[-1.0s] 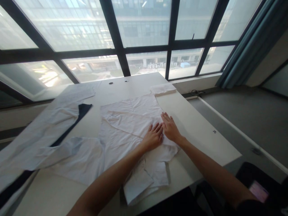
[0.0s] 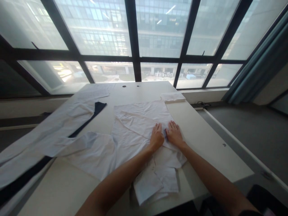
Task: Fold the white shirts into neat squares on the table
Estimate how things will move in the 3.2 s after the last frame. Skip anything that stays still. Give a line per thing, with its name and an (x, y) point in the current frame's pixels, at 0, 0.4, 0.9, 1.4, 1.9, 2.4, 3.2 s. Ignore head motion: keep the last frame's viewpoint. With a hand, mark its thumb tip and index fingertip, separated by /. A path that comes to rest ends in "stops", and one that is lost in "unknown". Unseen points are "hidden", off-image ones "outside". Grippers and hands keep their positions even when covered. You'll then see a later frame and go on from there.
white long-sleeved collared shirt: (145, 143) (147, 142) (146, 142) (147, 144) (150, 143) (151, 143) (152, 142)
left hand: (160, 133)/(162, 123) (166, 136)/(166, 128) (131, 117)/(130, 112) (114, 116)/(116, 111) (55, 160)/(58, 150) (53, 144)/(52, 143) (136, 133)/(136, 131)
right hand: (166, 129)/(168, 122) (168, 130)/(169, 123) (168, 130)/(169, 123) (168, 130)/(170, 124) (168, 131)/(170, 125) (168, 131)/(170, 125) (158, 139)/(154, 133)

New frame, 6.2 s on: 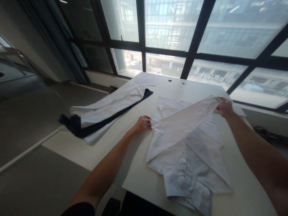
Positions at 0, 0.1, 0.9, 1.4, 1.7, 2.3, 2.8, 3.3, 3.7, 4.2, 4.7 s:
white long-sleeved collared shirt: (187, 140) (187, 140) (181, 139) (182, 140) (184, 141) (183, 140) (180, 138) (180, 138) (179, 137) (183, 139) (183, 140)
left hand: (151, 125)/(150, 125) (151, 125)/(150, 125) (151, 123)/(150, 124) (150, 124)/(150, 123) (153, 152)/(146, 153) (160, 135)/(162, 131) (162, 133)/(159, 123) (164, 129)/(162, 120) (163, 127)/(162, 119) (172, 141)/(177, 134) (172, 147)/(179, 140)

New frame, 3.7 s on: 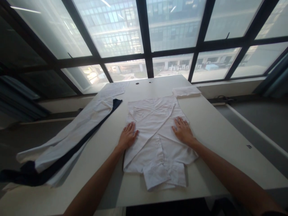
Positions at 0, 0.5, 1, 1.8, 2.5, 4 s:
left hand: (138, 131)/(135, 124) (147, 141)/(150, 132) (149, 146)/(153, 137) (152, 134)/(153, 127) stops
right hand: (174, 127)/(176, 119) (175, 127)/(174, 119) (171, 135)/(168, 127) (172, 134)/(169, 127) (152, 125)/(151, 118) (174, 124)/(174, 117)

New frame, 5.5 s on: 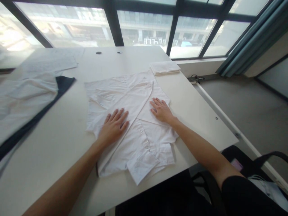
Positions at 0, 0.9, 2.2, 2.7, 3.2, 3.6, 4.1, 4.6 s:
right hand: (152, 109)/(150, 102) (149, 110)/(149, 101) (149, 114)/(150, 105) (144, 116)/(142, 105) unknown

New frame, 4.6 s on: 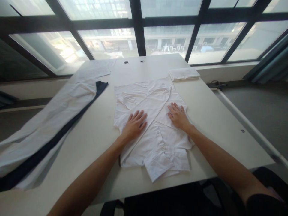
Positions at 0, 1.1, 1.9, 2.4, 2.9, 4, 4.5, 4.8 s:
left hand: (146, 123)/(148, 115) (144, 152)/(151, 140) (146, 151)/(144, 146) (156, 151)/(160, 140) (156, 161)/(156, 141) (130, 115)/(131, 110) (139, 150)/(143, 138) (120, 158)/(125, 146)
right hand: (170, 113)/(169, 106) (188, 143)/(180, 133) (177, 139)/(177, 138) (173, 143)/(165, 135) (169, 153)/(166, 137) (175, 139)/(172, 136) (189, 111)/(185, 111) (188, 134)/(182, 128)

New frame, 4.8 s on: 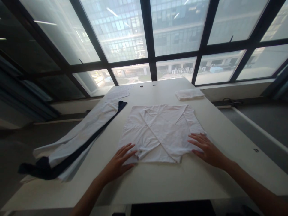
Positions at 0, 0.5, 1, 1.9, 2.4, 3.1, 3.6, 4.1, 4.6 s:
white long-sleeved collared shirt: (162, 131) (164, 132) (162, 133) (159, 125) (160, 125) (161, 124) (161, 125) (161, 126) (160, 130)
left hand: (132, 164)/(137, 153) (119, 161)/(124, 157) (115, 164)/(116, 164) (129, 128)/(129, 128) (128, 130)/(128, 130) (155, 136)/(156, 129) (153, 138)/(153, 130) (133, 142)/(131, 134) (131, 150)/(129, 140)
right hand: (194, 148)/(188, 142) (188, 157)/(183, 156) (190, 153)/(187, 155) (179, 127)/(180, 128) (199, 128)/(198, 128) (173, 131)/(170, 125) (165, 138)/(163, 129) (182, 134)/(180, 126) (194, 134)/(194, 123)

